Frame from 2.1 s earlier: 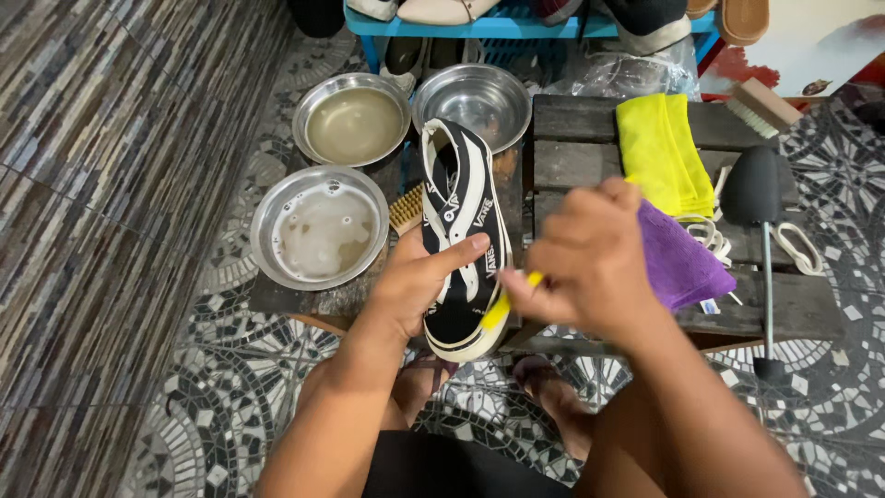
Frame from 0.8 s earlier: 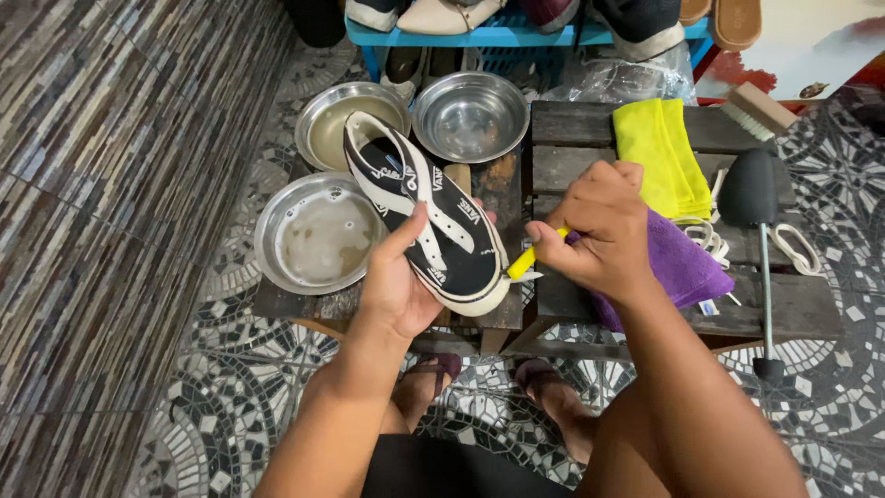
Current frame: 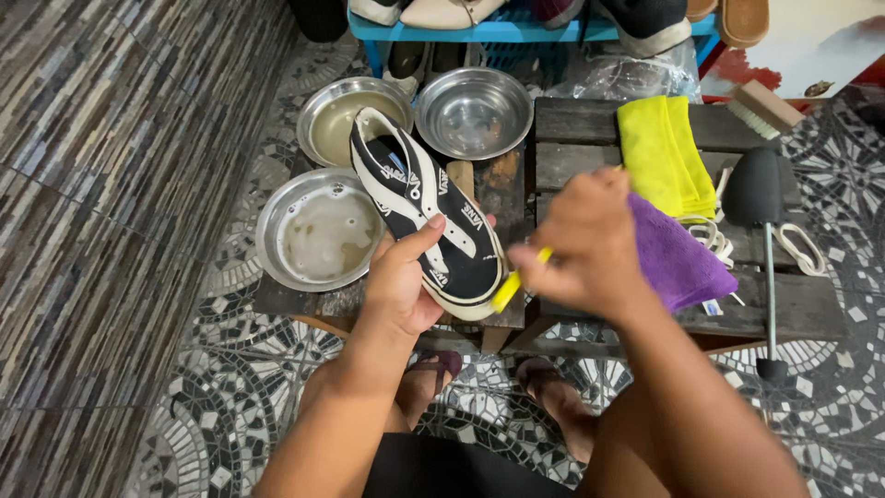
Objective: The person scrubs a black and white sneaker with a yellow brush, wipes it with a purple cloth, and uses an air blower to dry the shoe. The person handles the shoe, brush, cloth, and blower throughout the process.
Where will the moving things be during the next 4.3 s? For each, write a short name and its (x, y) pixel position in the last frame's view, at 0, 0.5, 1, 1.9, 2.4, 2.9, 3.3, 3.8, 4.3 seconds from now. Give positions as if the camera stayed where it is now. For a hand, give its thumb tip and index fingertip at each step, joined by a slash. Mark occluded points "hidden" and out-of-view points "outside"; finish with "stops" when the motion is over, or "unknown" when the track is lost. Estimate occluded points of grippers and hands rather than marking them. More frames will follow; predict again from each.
left hand: (452, 211)/(447, 195) (452, 203)/(434, 192) (447, 202)/(426, 195) (467, 220)/(455, 192) (461, 217)/(441, 197) (452, 217)/(427, 185) (438, 221)/(397, 183) (456, 220)/(412, 177) (443, 220)/(400, 177)
right hand: (512, 249)/(545, 254) (524, 228)/(557, 235) (513, 239)/(550, 251) (521, 246)/(556, 252) (505, 273)/(541, 276) (519, 259)/(554, 263) (517, 278)/(549, 275) (514, 291)/(548, 287) (538, 249)/(569, 251)

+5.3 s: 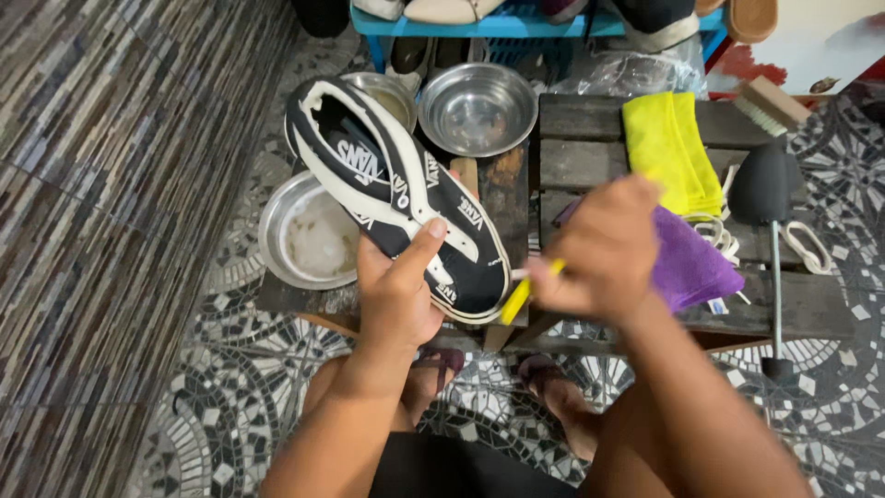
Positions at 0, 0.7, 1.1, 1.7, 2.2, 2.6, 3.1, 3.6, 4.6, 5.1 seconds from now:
left hand: (448, 215)/(410, 172) (418, 209)/(382, 180) (414, 209)/(384, 188) (424, 210)/(406, 193) (429, 203)/(416, 188) (432, 209)/(424, 185) (421, 216)/(439, 187) (432, 225)/(466, 189) (448, 229)/(489, 199) (433, 220)/(430, 174)
right hand: (528, 265)/(561, 268) (515, 267)/(547, 274) (539, 229)/(567, 237) (538, 240)/(563, 244) (542, 254)/(566, 256) (531, 269)/(557, 270) (549, 258)/(572, 258) (552, 267)/(563, 268) (544, 262)/(555, 272) (538, 239)/(563, 253)

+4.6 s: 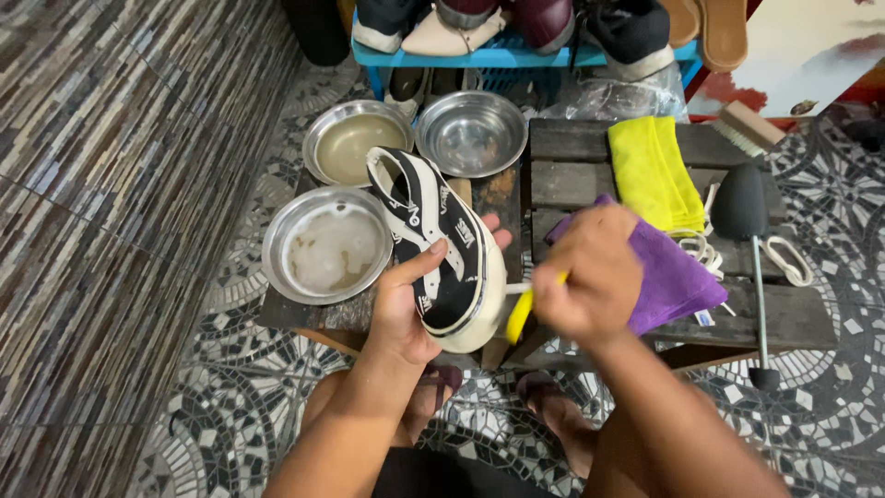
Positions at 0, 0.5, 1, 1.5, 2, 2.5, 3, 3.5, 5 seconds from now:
left hand: (443, 244)/(481, 216) (428, 236)/(425, 193) (423, 235)/(406, 195) (451, 248)/(445, 208) (463, 245)/(454, 217) (457, 246)/(443, 226) (462, 252)/(447, 229) (464, 249)/(447, 223) (476, 265)/(466, 242)
right hand: (532, 274)/(543, 283) (526, 252)/(551, 265) (503, 291)/(534, 296) (511, 284)/(540, 286) (526, 258)/(553, 264) (514, 302)/(545, 301) (513, 308)/(544, 304) (519, 286)/(553, 284) (536, 260)/(560, 265)

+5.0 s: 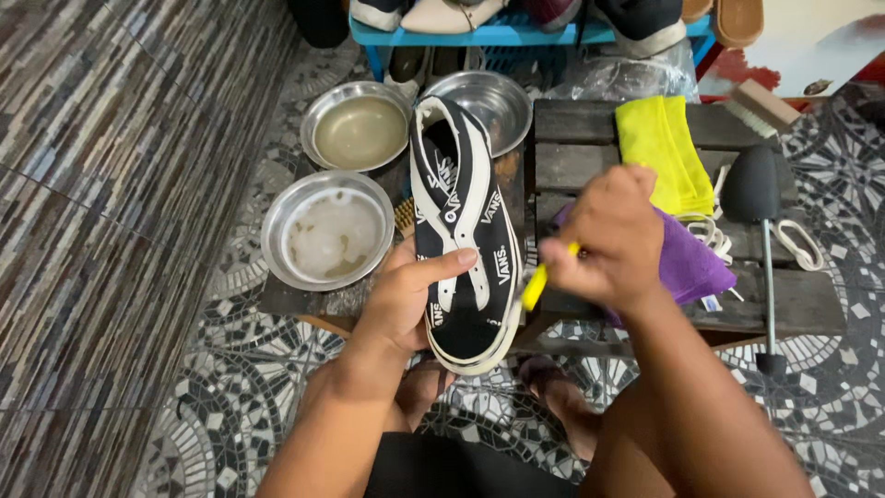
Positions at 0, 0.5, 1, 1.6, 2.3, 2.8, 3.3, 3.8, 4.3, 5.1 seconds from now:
left hand: (478, 252)/(469, 229) (481, 256)/(471, 233) (481, 251)/(470, 228) (480, 261)/(470, 229) (480, 250)/(472, 216) (464, 237)/(453, 211) (458, 234)/(452, 202) (451, 228)/(443, 207) (450, 216)/(455, 206) (438, 214)/(444, 209)
right hand: (540, 247)/(565, 252) (525, 280)/(556, 283) (549, 232)/(573, 245) (554, 236)/(574, 243) (525, 259)/(549, 274) (528, 236)/(550, 255) (530, 205)/(551, 234) (525, 214)/(543, 251) (527, 209)/(530, 245) (510, 260)/(502, 247)

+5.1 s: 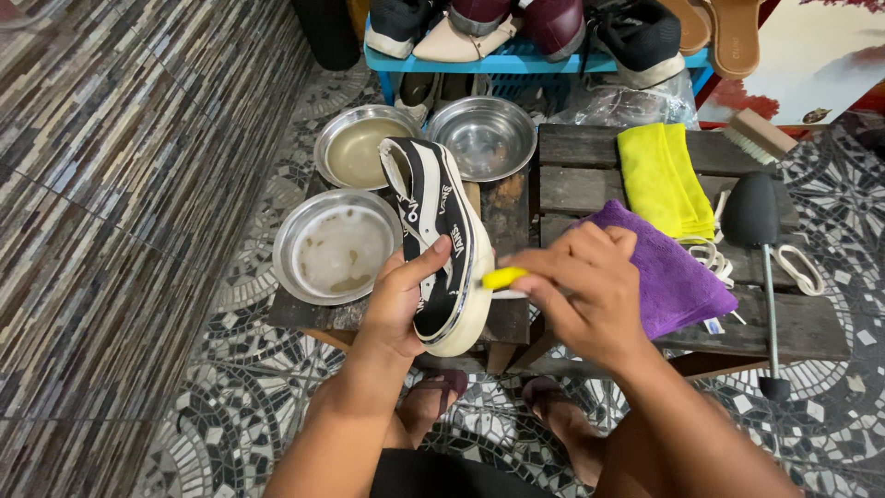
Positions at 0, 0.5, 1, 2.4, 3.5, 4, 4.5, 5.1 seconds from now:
left hand: (446, 231)/(452, 227) (450, 236)/(446, 225) (458, 234)/(450, 222) (455, 230)/(455, 223) (436, 222)/(423, 209) (448, 234)/(435, 217) stops
right hand: (515, 277)/(508, 265) (520, 266)/(518, 255) (513, 307)/(515, 289) (519, 266)/(520, 253) (512, 286)/(522, 269) (505, 292)/(515, 276) (518, 277)/(524, 264) (514, 287)/(522, 276)

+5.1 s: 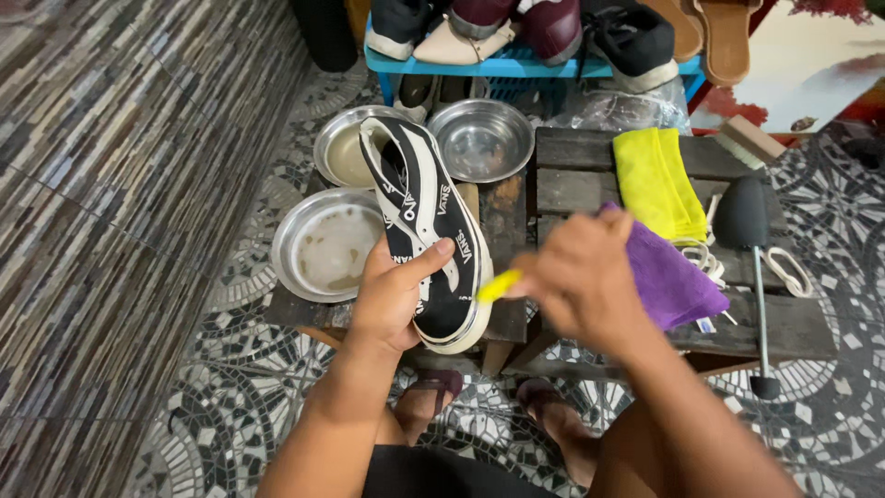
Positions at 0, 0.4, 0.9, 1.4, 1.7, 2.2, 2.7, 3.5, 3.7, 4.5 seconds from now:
left hand: (450, 239)/(434, 215) (441, 226)/(428, 215) (434, 224)/(410, 206) (421, 218)/(391, 200) (411, 216)/(379, 200) (406, 216)/(372, 199) (410, 220)/(381, 205) (418, 222)/(412, 219) (418, 220)/(416, 215) (438, 222)/(442, 220)
right hand: (513, 285)/(521, 275) (503, 302)/(508, 285) (486, 324)/(498, 306) (491, 299)/(506, 284) (489, 308)/(504, 294) (504, 282)/(521, 275) (508, 277)/(518, 261) (511, 293)/(523, 273) (489, 322)/(500, 305) (488, 324)/(493, 301)

